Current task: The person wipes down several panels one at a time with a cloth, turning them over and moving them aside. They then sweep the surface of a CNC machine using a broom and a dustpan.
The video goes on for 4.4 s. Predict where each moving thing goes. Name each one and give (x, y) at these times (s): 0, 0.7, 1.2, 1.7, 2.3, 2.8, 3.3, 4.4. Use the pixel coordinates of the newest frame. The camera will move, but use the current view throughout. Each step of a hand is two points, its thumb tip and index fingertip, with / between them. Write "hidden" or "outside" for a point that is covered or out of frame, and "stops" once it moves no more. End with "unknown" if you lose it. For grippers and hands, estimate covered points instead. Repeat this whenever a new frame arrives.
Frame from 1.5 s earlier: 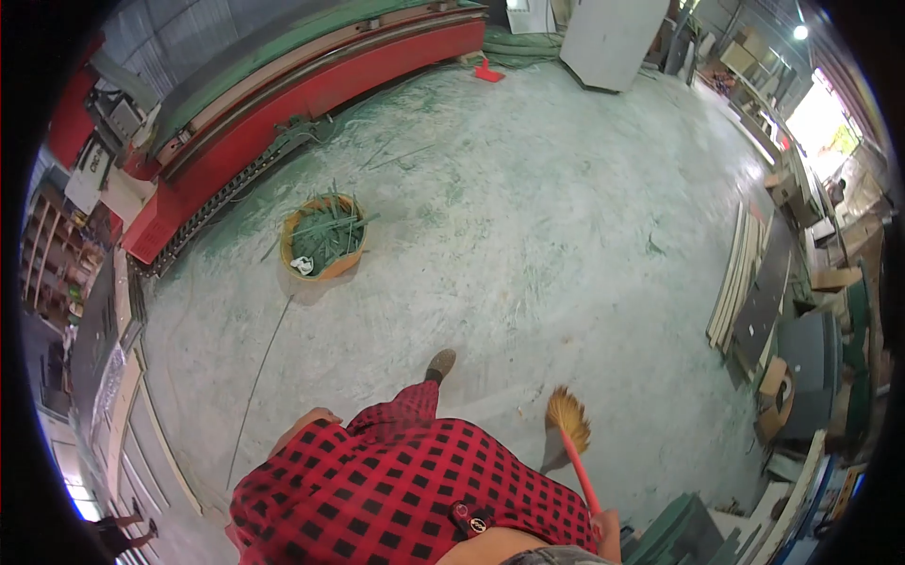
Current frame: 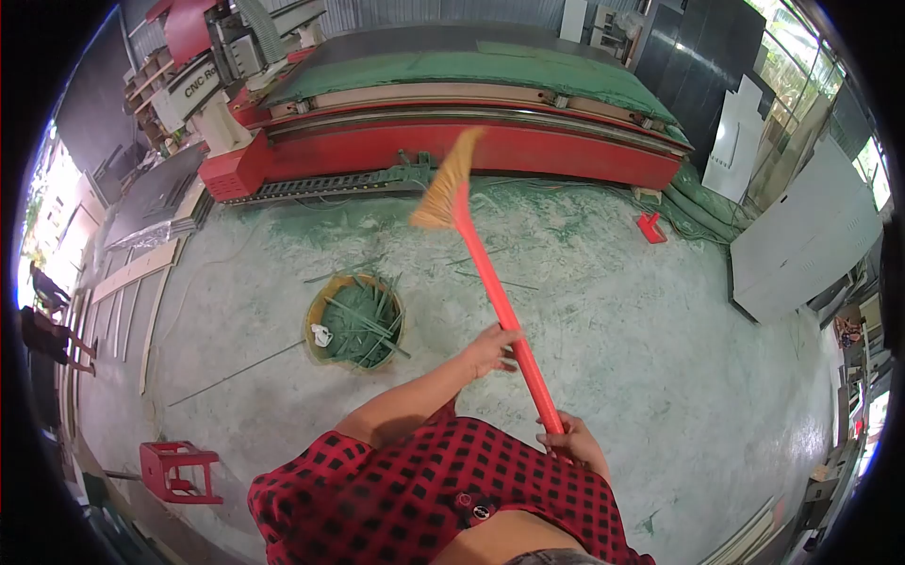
straw broom with red handle: (478, 254) (465, 105) (475, 54) (439, 22) (339, 39) (358, 56) (448, 50) (343, 36)
left hand: (521, 332)/(520, 331) (504, 149)/(496, 149) (506, 87)/(498, 87) (488, 73)/(479, 71) (375, 65)/(368, 67) (389, 84)/(383, 84) (457, 92)/(455, 92) (365, 65)/(363, 66)
right hand: (540, 439)/(543, 424) (529, 218)/(529, 209) (534, 152)/(532, 146) (479, 93)/(479, 90) (371, 75)/(371, 74) (381, 88)/(384, 88) (438, 97)/(444, 96) (360, 67)/(362, 67)

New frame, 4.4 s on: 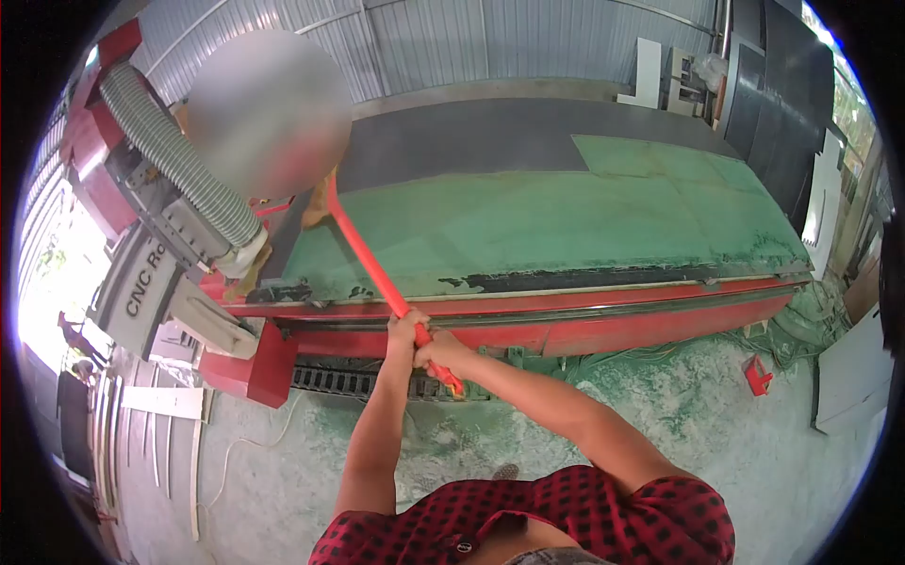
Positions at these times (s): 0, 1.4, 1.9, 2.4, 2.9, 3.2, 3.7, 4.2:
straw broom with red handle: (349, 234) (586, 233) (379, 270) (547, 249) (697, 278) (694, 260) (475, 314) (622, 337)
left hand: (421, 315)/(416, 312) (601, 386)/(591, 367) (453, 352)/(445, 346) (563, 344)/(553, 340) (669, 365)/(661, 357) (673, 386)/(663, 368) (549, 381)/(530, 373) (658, 418)/(650, 414)
right hand: (416, 359)/(419, 351) (570, 431)/(575, 420) (446, 404)/(450, 396) (535, 374)/(542, 377) (639, 381)/(644, 379) (634, 427)/(643, 413) (575, 475)/(565, 451) (651, 501)/(649, 481)

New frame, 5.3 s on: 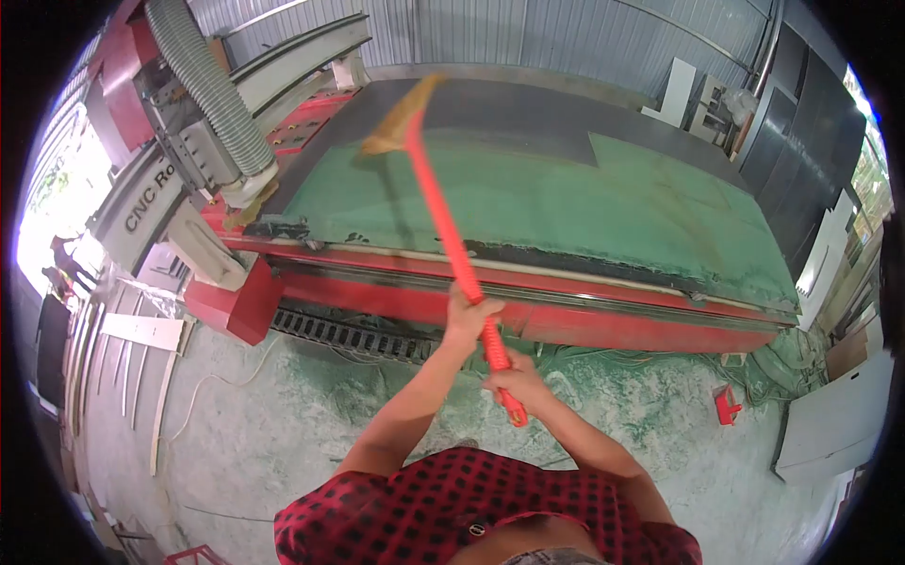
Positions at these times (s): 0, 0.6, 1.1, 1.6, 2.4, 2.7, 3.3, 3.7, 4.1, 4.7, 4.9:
straw broom with red handle: (434, 198) (452, 217) (660, 278) (667, 263) (414, 174) (519, 190) (672, 252) (492, 239) (354, 277) (468, 309) (525, 321)
left hand: (499, 304)/(477, 284) (493, 298)/(480, 283) (636, 375)/(632, 356) (638, 388)/(635, 359) (450, 244)/(441, 233) (534, 284)/(524, 265) (636, 373)/(634, 334) (556, 333)/(536, 308) (423, 307)/(411, 307) (543, 369)/(528, 364) (596, 404)/(574, 394)
right hand: (489, 379)/(494, 361) (480, 344)/(484, 333) (598, 409)/(608, 397) (591, 432)/(603, 416) (433, 270)/(435, 270) (507, 302)/(509, 303) (607, 386)/(614, 380) (558, 444)/(554, 412) (469, 405)/(470, 386) (566, 475)/(572, 452) (601, 513)/(608, 485)

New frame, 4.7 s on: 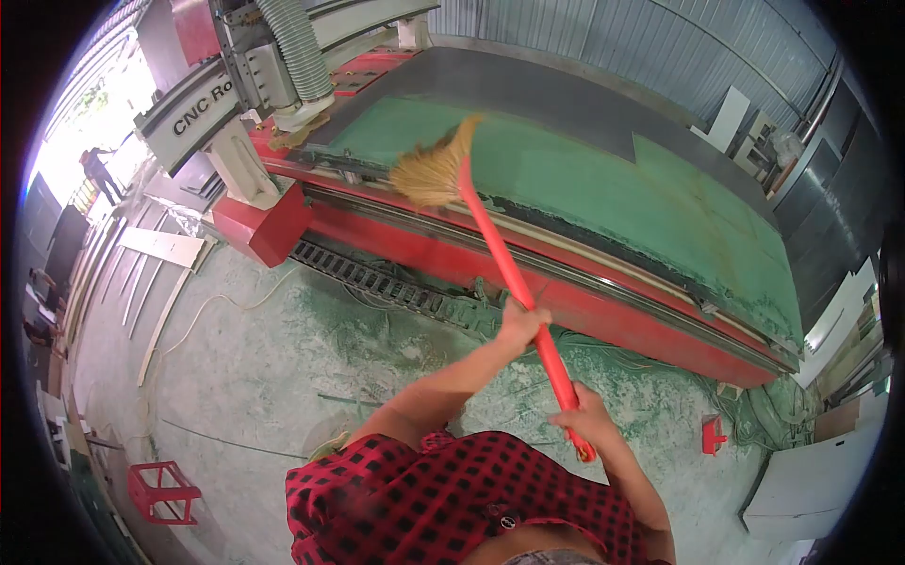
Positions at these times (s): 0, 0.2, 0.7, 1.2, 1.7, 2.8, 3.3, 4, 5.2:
straw broom with red handle: (491, 237) (541, 256) (609, 283) (605, 247) (642, 256) (674, 545) (698, 531) (719, 512) (796, 453)
left hand: (548, 314)/(535, 307) (593, 357)/(574, 343) (638, 369)/(620, 360) (631, 332)/(622, 323) (650, 335)/(641, 327) (678, 436)/(668, 431) (739, 417)/(730, 420) (734, 436)/(724, 438) (748, 432)/(743, 435)
right hand: (551, 419)/(561, 398) (579, 468)/(591, 442) (606, 521)/(620, 495) (600, 507)/(616, 487) (592, 484)/(603, 483) outside (687, 552)/(683, 559) (727, 523)/(723, 527) (778, 486)/(776, 491)

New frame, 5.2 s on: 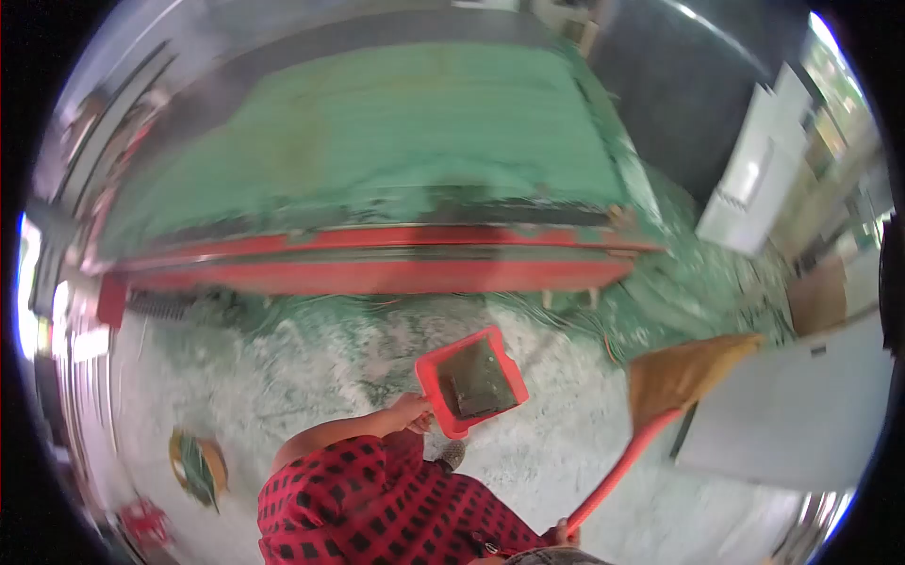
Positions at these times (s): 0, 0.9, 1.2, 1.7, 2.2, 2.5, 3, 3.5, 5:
straw broom with red handle: (639, 444) (225, 293) (144, 279) (125, 232) (140, 234) (131, 253) (116, 250) (128, 239) (108, 266)
red plastic dustpan: (471, 381) (220, 381) (176, 367) (143, 313) (142, 286) (142, 278) (136, 277) (134, 278) (126, 287)
left hand: (432, 408)/(431, 411) (181, 435)/(185, 426) (151, 416)/(155, 416) (114, 344)/(118, 343) (110, 309)/(113, 310) (107, 299)/(110, 301) (100, 298)/(104, 300) (99, 298)/(103, 300) (92, 301)/(96, 303)
right hand: (563, 522)/(562, 530) (250, 382)/(260, 386) (160, 331)/(171, 330) (132, 255)/(139, 259) (145, 249)/(155, 244) (136, 266)/(143, 261) (119, 267)/(125, 264) (133, 247)/(141, 243) (110, 277)/(113, 264)

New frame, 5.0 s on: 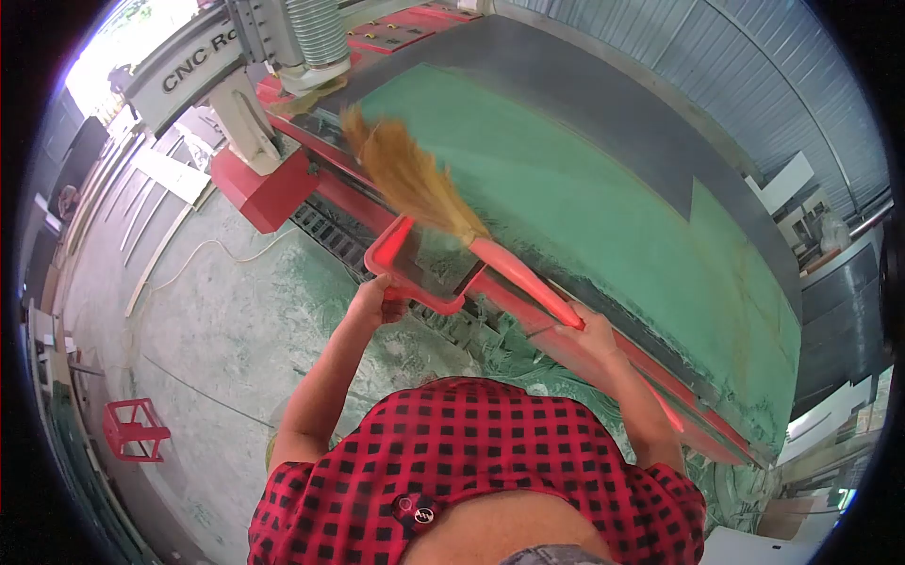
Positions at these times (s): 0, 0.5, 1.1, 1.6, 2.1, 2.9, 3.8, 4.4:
straw broom with red handle: (523, 277) (518, 197) (477, 216) (460, 205) (423, 176) (459, 174) (585, 281) (501, 232)
red plastic dustpan: (427, 263) (396, 238) (384, 229) (363, 225) (369, 223) (401, 235) (463, 273) (460, 270)
left hand: (392, 277)/(401, 288) (363, 263)/(373, 272) (349, 252)/(362, 259) (340, 250)/(350, 258) (341, 248)/(349, 258) (367, 258)/(375, 268) (418, 287)/(426, 296) (417, 285)/(424, 294)
right hand: (559, 329)/(566, 305) (546, 253)/(557, 243) (517, 270)/(527, 244) (494, 242)/(508, 227) (454, 201)/(467, 178) (477, 182)/(502, 188) (616, 307)/(612, 311) (502, 233)/(508, 246)

